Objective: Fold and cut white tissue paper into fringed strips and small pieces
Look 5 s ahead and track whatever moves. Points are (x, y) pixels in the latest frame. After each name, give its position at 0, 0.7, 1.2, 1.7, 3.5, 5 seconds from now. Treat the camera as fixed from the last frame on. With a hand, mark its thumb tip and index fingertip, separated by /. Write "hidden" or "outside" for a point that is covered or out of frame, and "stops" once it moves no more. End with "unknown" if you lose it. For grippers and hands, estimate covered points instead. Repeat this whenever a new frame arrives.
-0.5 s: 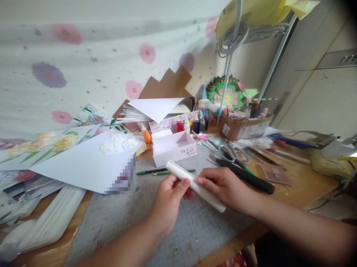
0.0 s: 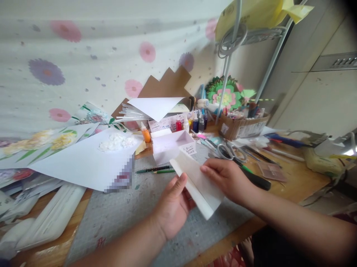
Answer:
white tissue paper roll: (195, 185) (191, 188) (192, 189) (195, 181) (170, 182) (179, 188)
white tissue sheet: hidden hidden hidden hidden (228, 178) (212, 218)
left hand: (185, 173)/(194, 169) (189, 177)/(187, 164) (187, 174)/(187, 169) (179, 175)/(181, 163) (166, 162)/(168, 160) (180, 169)/(179, 161)
right hand: (201, 168)/(207, 180) (213, 156)/(214, 164) (215, 155)/(215, 160) (224, 148)/(223, 152) (220, 157)/(223, 161) (220, 151)/(226, 159)

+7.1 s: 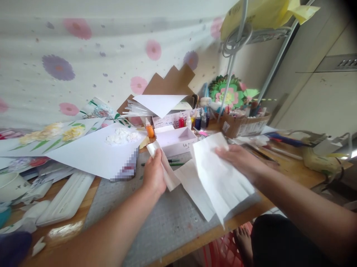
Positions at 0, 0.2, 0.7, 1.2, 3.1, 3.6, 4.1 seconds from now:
white tissue paper roll: (165, 168) (167, 169) (179, 174) (186, 175) (180, 174) (173, 168) (168, 168)
white tissue sheet: (222, 177) (205, 188) (209, 205) (209, 205) (209, 205) (209, 205) hidden
left hand: (162, 149)/(164, 150) (163, 149)/(165, 148) (177, 158)/(180, 154) (178, 159)/(187, 154) (177, 157)/(180, 160) (168, 151)/(168, 153) (166, 150)/(167, 154)
right hand: (209, 153)/(210, 164) (201, 163)/(205, 170) (179, 177)/(191, 182) (202, 155)/(206, 164) (219, 147)/(218, 153) unknown

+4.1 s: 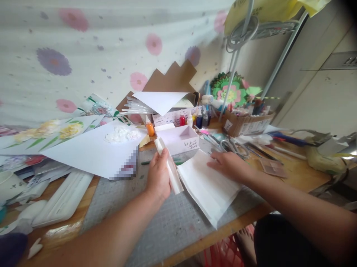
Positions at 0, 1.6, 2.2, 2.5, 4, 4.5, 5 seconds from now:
white tissue paper roll: (170, 168) (202, 177) (199, 177) (194, 179) (169, 170) (170, 167) (182, 171)
white tissue sheet: (209, 186) (220, 214) (220, 214) (220, 214) (220, 214) (220, 214) hidden
white tissue sheet: hidden hidden hidden hidden (225, 154) (221, 179) (216, 210)
left hand: (168, 148)/(169, 153) (199, 175)/(198, 158) (194, 164)/(192, 153) (192, 162)/(191, 155) (166, 149)/(167, 147) (166, 148)/(168, 147) (177, 155)/(179, 150)
right hand: (210, 162)/(214, 165) (217, 158)/(225, 163) (224, 152)/(232, 156) (225, 148)/(225, 157) (235, 139)/(233, 148) unknown

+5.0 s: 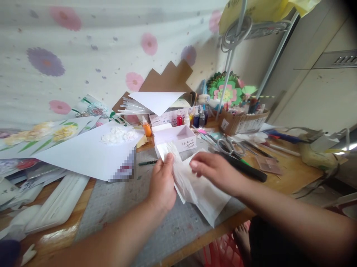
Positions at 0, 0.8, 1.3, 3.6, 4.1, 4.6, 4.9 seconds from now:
white tissue paper roll: (178, 171) (193, 186) (196, 170) (179, 168) (175, 169) (172, 170) (181, 166)
white tissue sheet: hidden hidden hidden hidden hidden (209, 183) (215, 209)
left hand: (173, 155)/(175, 150) (192, 164)/(193, 155) (188, 162)/(189, 158) (166, 152)/(171, 154) unknown
right hand: (190, 163)/(194, 167) (194, 161)/(203, 171) (213, 150)/(216, 158) (221, 144)/(222, 155) unknown

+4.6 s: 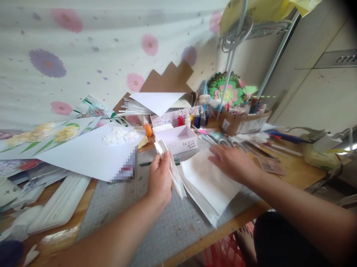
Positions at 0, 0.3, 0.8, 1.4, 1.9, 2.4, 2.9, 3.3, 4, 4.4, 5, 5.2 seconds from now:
white tissue paper roll: (173, 171) (183, 167) (195, 171) (200, 178) (202, 166) (199, 169) (206, 162) (210, 160) (211, 158) (212, 156) (225, 149) (229, 171)
white tissue sheet: (211, 184) (218, 200) stops
left hand: (171, 153)/(174, 153) (184, 161)/(188, 159) (192, 166)/(192, 159) (197, 168)/(195, 158) (197, 180)/(197, 166) (197, 175)/(197, 157) (200, 175)/(197, 162) (198, 175)/(193, 167) (196, 175)/(192, 170) (193, 167)/(190, 165) (195, 169)/(189, 173) (196, 168)/(191, 153)
right hand: (210, 157)/(211, 155) (185, 178)/(193, 179) (200, 161)/(207, 168) (199, 162)/(205, 169) (210, 148)/(214, 156) (207, 150)/(211, 158) (219, 141)/(222, 149) (224, 139)/(226, 147) (227, 136)/(229, 144) (229, 136)/(230, 143) (241, 128)/(244, 136) (229, 138)/(234, 147)

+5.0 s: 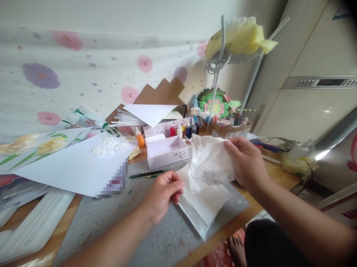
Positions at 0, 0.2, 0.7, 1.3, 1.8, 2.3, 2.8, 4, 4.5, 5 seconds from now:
white tissue paper roll: (211, 160) (213, 181) (198, 209) (199, 191) (187, 186) (205, 174) (193, 197) (180, 173) (183, 172) (191, 177)
left hand: (185, 180)/(179, 184) (184, 179)/(180, 165) (187, 181)/(187, 173) (173, 170)/(172, 175) (160, 166)/(161, 169) (159, 163)/(159, 168) (169, 167)/(166, 176) (164, 166)/(167, 161) (161, 162)/(161, 167) (196, 216)/(198, 211)
right hand: (223, 142)/(226, 148) (212, 151)/(217, 158) (195, 166)/(200, 172) (206, 156)/(211, 165) (205, 154)/(206, 164) (220, 143)/(220, 151) (201, 157)/(202, 167) (196, 160)/(196, 166) (197, 152)/(199, 161) (201, 165)/(207, 173)

